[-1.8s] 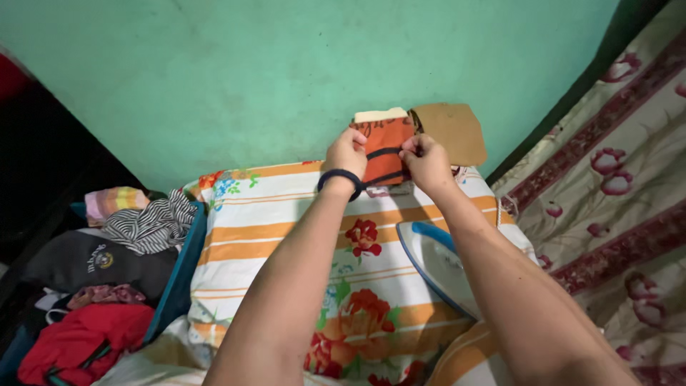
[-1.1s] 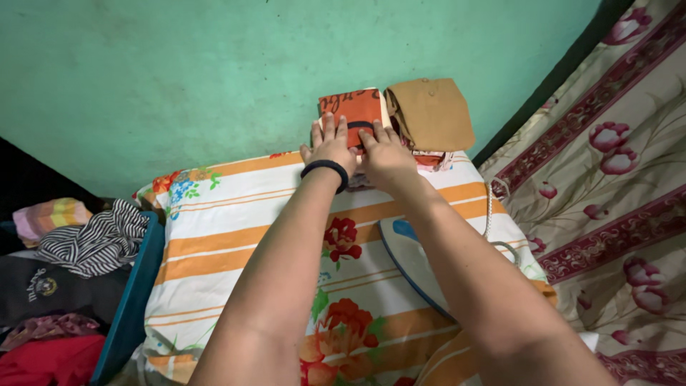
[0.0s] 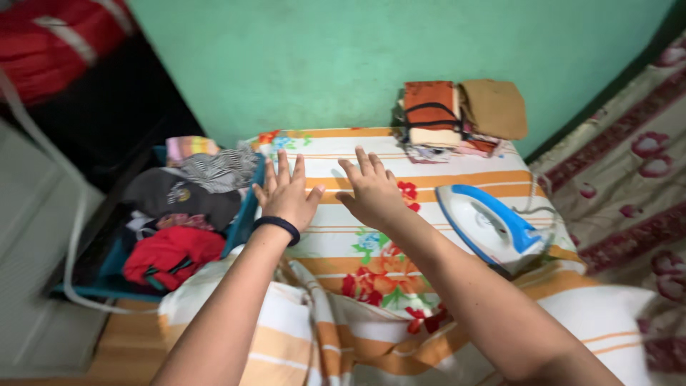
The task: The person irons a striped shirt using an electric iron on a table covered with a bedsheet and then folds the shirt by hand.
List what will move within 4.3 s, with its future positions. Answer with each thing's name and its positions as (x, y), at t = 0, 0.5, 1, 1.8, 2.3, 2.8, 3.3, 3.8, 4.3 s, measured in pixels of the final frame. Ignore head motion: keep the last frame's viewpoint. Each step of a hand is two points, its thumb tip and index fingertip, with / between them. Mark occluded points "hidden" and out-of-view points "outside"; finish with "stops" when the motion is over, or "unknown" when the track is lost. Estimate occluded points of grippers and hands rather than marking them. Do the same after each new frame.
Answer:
black-and-white striped shirt: (222, 169) (222, 169) (222, 169) (218, 175) (218, 175) (228, 184) (382, 211) (383, 244) (404, 228)
left hand: (322, 189)/(299, 155) (209, 210)/(191, 187) (161, 238)/(155, 227) (230, 197)/(219, 185) (201, 173)/(204, 164) (213, 128)/(222, 104) (361, 190)/(356, 164) (356, 245)/(365, 239) (386, 256)/(391, 249)
right hand: (338, 198)/(342, 159) (243, 214)/(238, 179) (197, 230)/(184, 213) (231, 223)/(221, 204) (245, 211)/(237, 191) (242, 146)/(249, 144) (405, 185)/(401, 191) (410, 250)/(409, 243) (397, 259)/(389, 243)

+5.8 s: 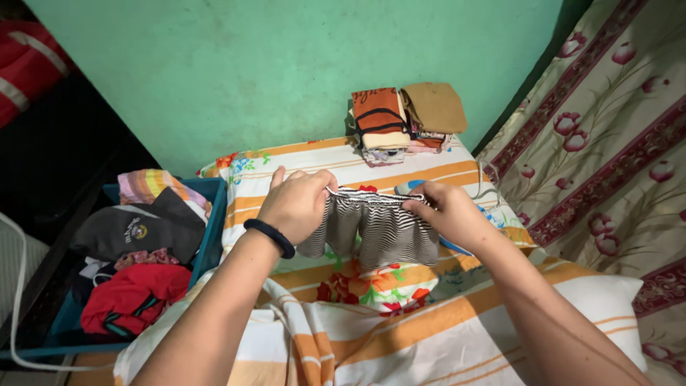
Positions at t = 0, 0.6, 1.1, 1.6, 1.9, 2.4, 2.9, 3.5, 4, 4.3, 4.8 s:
black-and-white striped shirt: (371, 226) (391, 189) (345, 216) (346, 219) (349, 208) (336, 148) (342, 221) (347, 221) (337, 212) (341, 214) (347, 218)
left hand: (322, 193)/(331, 190) (345, 143)/(344, 144) (305, 213)/(294, 217) (328, 250)/(315, 248) (319, 220)/(317, 229) (294, 127)/(293, 140) (323, 250)/(315, 254) (322, 248)/(310, 232) (374, 190)/(370, 193) (374, 193)/(375, 190) (377, 195)/(379, 185)
right hand: (408, 206)/(412, 200) (417, 179)/(425, 173) (375, 239)/(376, 232) (380, 265)/(390, 263) (392, 236)/(394, 233) (392, 120)/(387, 124) (394, 262)/(399, 266) (411, 263)/(419, 255) (391, 258)/(401, 264) (389, 261)/(396, 263) (403, 263)/(410, 268)

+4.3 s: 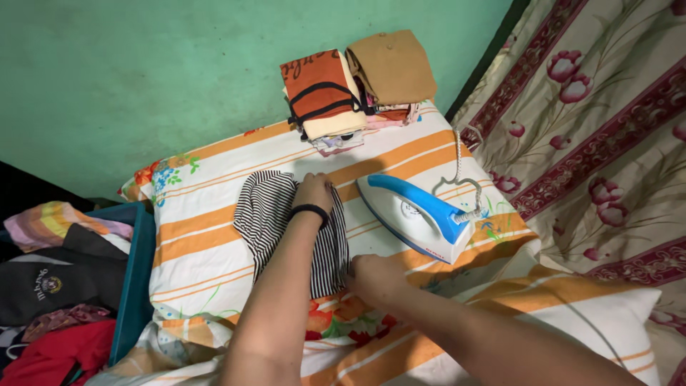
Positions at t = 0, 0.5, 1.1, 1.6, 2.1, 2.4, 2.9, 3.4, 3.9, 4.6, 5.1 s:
black-and-white striped shirt: (284, 225) (289, 231) (289, 238) (289, 238) (289, 238) (279, 233) (280, 233) (291, 244) (281, 237) (289, 236) (284, 238)
blue and white electric iron: (417, 216) (417, 216) (402, 222) (403, 224) (403, 228) (403, 243) (397, 255) (397, 239) (378, 269) (388, 259) (369, 261)
left hand: (326, 186)/(328, 182) (327, 191)/(328, 178) (388, 276)/(370, 241) (375, 266)/(336, 235) (352, 255)/(342, 236) (324, 206)/(324, 204) (326, 182)/(327, 180) (266, 225)/(261, 231) (259, 249)/(243, 255) (273, 275)/(267, 274) (267, 275)/(267, 284)
right hand: (347, 278)/(357, 276) (364, 278)/(375, 279) (385, 205)/(395, 182) (384, 205)/(400, 186) (380, 211)/(404, 198) (371, 236)/(404, 224) (363, 250)/(400, 239) (369, 225)/(399, 218) (345, 266)/(382, 254) (347, 258)/(379, 241) (327, 269)/(360, 248)

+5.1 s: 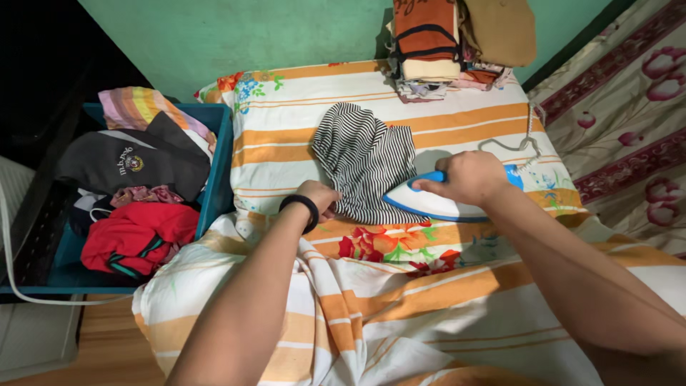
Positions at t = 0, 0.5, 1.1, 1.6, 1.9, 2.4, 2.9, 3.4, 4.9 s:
blue and white electric iron: (450, 195) (416, 190) (407, 189) (439, 195) (410, 197) (433, 202) (432, 205) (428, 205) (410, 200)
left hand: (339, 195)/(335, 204) (343, 196)/(335, 202) (343, 201)/(337, 206) (343, 211)/(334, 212) (344, 214)/(336, 210) (344, 209)/(334, 210) (344, 203)/(333, 211) (341, 205)/(330, 202) (339, 186)/(333, 192)
right hand: (417, 190)/(445, 182) (383, 188)/(413, 180) (372, 190)/(397, 175) (409, 199)/(438, 187) (370, 194)/(393, 176) (391, 204)/(425, 193) (385, 202)/(420, 191) (383, 204)/(416, 192) (358, 188)/(400, 188)

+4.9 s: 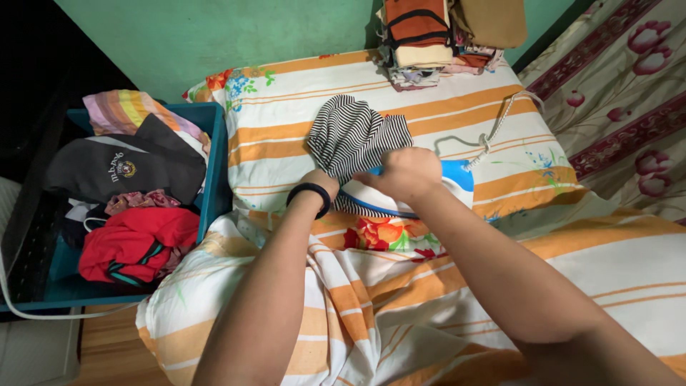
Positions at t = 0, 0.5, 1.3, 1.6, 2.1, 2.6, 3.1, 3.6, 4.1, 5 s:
blue and white electric iron: (407, 190) (414, 186) (430, 187) (431, 185) (410, 187) (413, 185) (404, 181) (393, 179) (392, 181) (412, 201)
left hand: (333, 181)/(327, 187) (337, 178)/(328, 172) (346, 174)/(333, 168) (332, 172)/(321, 165) (331, 176)/(309, 160) (325, 167)/(302, 157) (321, 165)/(301, 154) (322, 165)/(300, 155) (349, 184)/(333, 158) (338, 202)/(328, 176)
right hand: (355, 181)/(396, 179) (366, 181)/(404, 176) (378, 171)/(415, 169) (381, 163)/(416, 168) (359, 163)/(395, 170) (363, 169)/(396, 157) (357, 162)/(387, 153) (346, 165)/(376, 155) (347, 172)/(376, 160) (365, 207)/(394, 193)

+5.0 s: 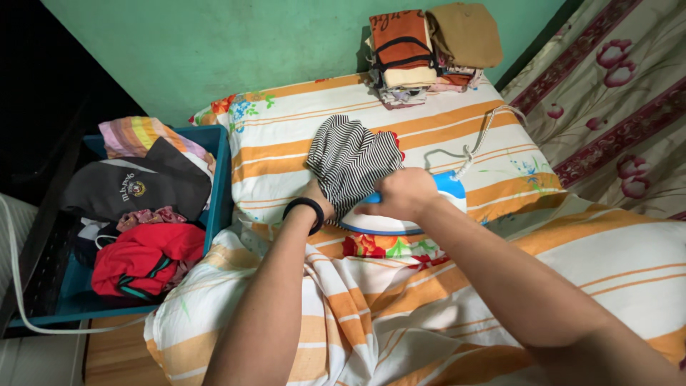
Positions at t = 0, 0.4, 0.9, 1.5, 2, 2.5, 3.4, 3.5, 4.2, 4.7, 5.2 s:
black-and-white striped shirt: (353, 164) (353, 163) (356, 170) (367, 175) (377, 179) (374, 179) (363, 181) (362, 180) (364, 179) (352, 162) (354, 172)
blue and white electric iron: (403, 209) (401, 209) (444, 200) (438, 205) (441, 202) (433, 199) (413, 161) stops
left hand: (334, 212)/(325, 189) (334, 212)/(327, 190) (326, 209)/(313, 175) (379, 146)/(378, 139) (393, 133)/(391, 131) (400, 132)/(400, 128) (353, 139)/(347, 130) (342, 133)/(339, 128) (363, 152)/(358, 132) (394, 186)/(380, 159) (436, 263)/(431, 219)
right hand: (359, 216)/(386, 202) (357, 216)/(387, 203) (393, 188)/(431, 185) (413, 205)/(416, 184) (431, 206)/(419, 179) (422, 178)/(427, 156) (404, 137)/(413, 120) (403, 135)/(412, 118) (396, 139)/(399, 122) (398, 133)/(404, 119) (393, 133)/(406, 123)

